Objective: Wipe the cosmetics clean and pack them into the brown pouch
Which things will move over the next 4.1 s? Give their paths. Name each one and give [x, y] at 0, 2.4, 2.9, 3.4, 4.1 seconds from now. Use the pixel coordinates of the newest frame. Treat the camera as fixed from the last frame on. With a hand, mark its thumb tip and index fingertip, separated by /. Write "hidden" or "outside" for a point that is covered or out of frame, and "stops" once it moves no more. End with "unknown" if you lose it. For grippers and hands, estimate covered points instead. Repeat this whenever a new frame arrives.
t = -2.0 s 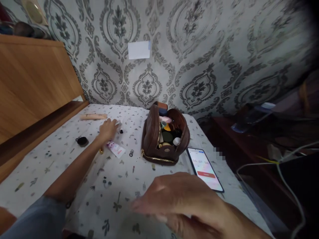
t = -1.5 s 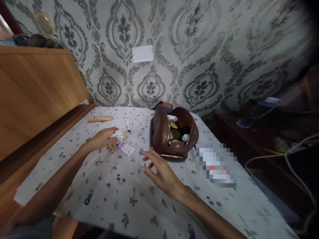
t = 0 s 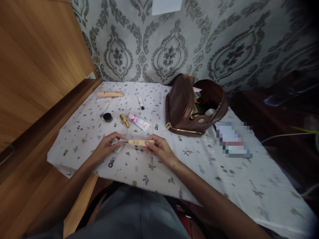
white wipe: [116, 141] hidden hidden [129, 140] [134, 135]
beige cosmetic tube: [137, 142] [140, 143] [142, 145] [140, 142] [145, 142]
right hand: [144, 142]/[146, 144] [148, 149]/[149, 146] [148, 150]/[150, 148] [150, 148]/[149, 146] [151, 150]/[149, 145]

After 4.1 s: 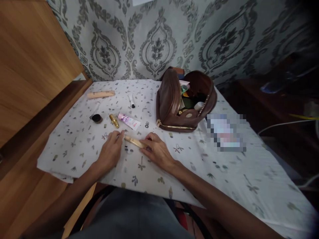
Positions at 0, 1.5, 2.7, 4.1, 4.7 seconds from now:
white wipe: [122, 135] [123, 132] [125, 142] [113, 157] [139, 159]
beige cosmetic tube: [134, 141] [134, 137] [130, 134] [135, 144] [128, 131]
left hand: [118, 143]/[127, 131] [123, 132]/[127, 127] [121, 124]/[124, 127] [122, 143]/[123, 142] [139, 138]/[143, 135]
right hand: [141, 149]/[139, 144] [141, 147]/[140, 142] [138, 149]/[133, 147] [157, 147]/[156, 142] [149, 158]/[137, 158]

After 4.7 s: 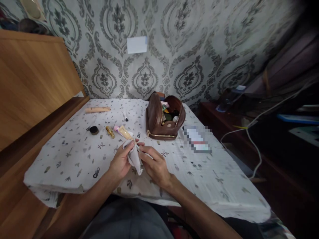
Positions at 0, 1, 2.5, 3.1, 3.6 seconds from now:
white wipe: [135, 158] [152, 152] [161, 108] stops
beige cosmetic tube: [127, 135] [164, 140] [164, 95] hidden hidden
left hand: [135, 140]/[137, 139] [160, 153]/[162, 150] [169, 107]/[162, 101] stops
right hand: [143, 156]/[134, 155] [170, 131]/[165, 135] [167, 92]/[166, 93] [164, 99]/[163, 101] [166, 102]/[161, 103]

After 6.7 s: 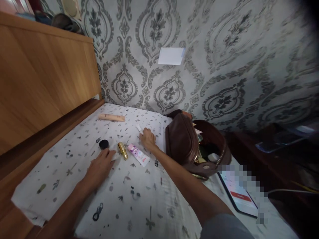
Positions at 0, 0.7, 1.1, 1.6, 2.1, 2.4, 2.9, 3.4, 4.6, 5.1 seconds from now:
white wipe: hidden [116, 153] [134, 176] [132, 177] [143, 180] [138, 185] [129, 195] [124, 191] [146, 193] [136, 185]
white tube with black cap: [140, 130] [142, 164] [143, 168] [141, 174] [142, 179] [143, 177] [141, 180] [141, 187] [139, 186] [142, 192]
left hand: [113, 159]/[115, 154] [117, 157]/[117, 154] [140, 171]/[138, 165] [137, 178]/[137, 170] [145, 179]/[145, 173] [131, 189]/[138, 180] [134, 198]/[135, 193] [126, 187]/[125, 177] [151, 203]/[154, 189] [137, 190]/[141, 181]
right hand: [141, 134]/[142, 132] [145, 170]/[143, 170] [134, 183]/[134, 179] [137, 183]/[141, 181] [146, 180]/[147, 185] [148, 179]/[149, 185] [152, 177]/[149, 182] [148, 187]/[148, 185] [153, 204]/[154, 204] [154, 205]/[154, 206]

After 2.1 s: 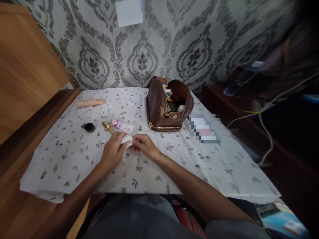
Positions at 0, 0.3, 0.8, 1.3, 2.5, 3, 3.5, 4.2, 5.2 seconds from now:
white wipe: [127, 141] [126, 148] [118, 154] [113, 153] [132, 150] [123, 147] [114, 148] [114, 146] [138, 155]
white tube with black cap: [129, 143] [130, 142] [127, 143] [130, 148] [128, 149] [132, 152] [127, 153] [127, 149] [130, 150]
left hand: [127, 140]/[128, 136] [120, 152]/[126, 144] [121, 154]/[123, 152] [113, 150]/[112, 143] [136, 154]/[138, 146] [123, 149]/[127, 144] [113, 149]/[116, 145] [112, 147]/[115, 143] [133, 155]/[138, 148]
right hand: [129, 141]/[132, 144] [131, 139]/[133, 144] [131, 135]/[131, 140] [132, 145]/[133, 144] [141, 156]/[141, 156] [141, 156]/[140, 156] [139, 157]/[138, 157] [140, 154]/[139, 157] [140, 151]/[139, 152]

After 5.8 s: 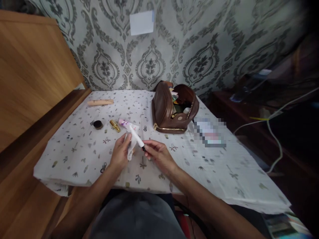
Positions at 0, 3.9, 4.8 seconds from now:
white wipe: [131, 147] [109, 114] [115, 119]
left hand: [133, 134]/[133, 140] [114, 112]/[115, 113] [115, 118]/[116, 122]
right hand: [144, 145]/[142, 141] [180, 79]/[178, 81] [128, 128]/[126, 122]

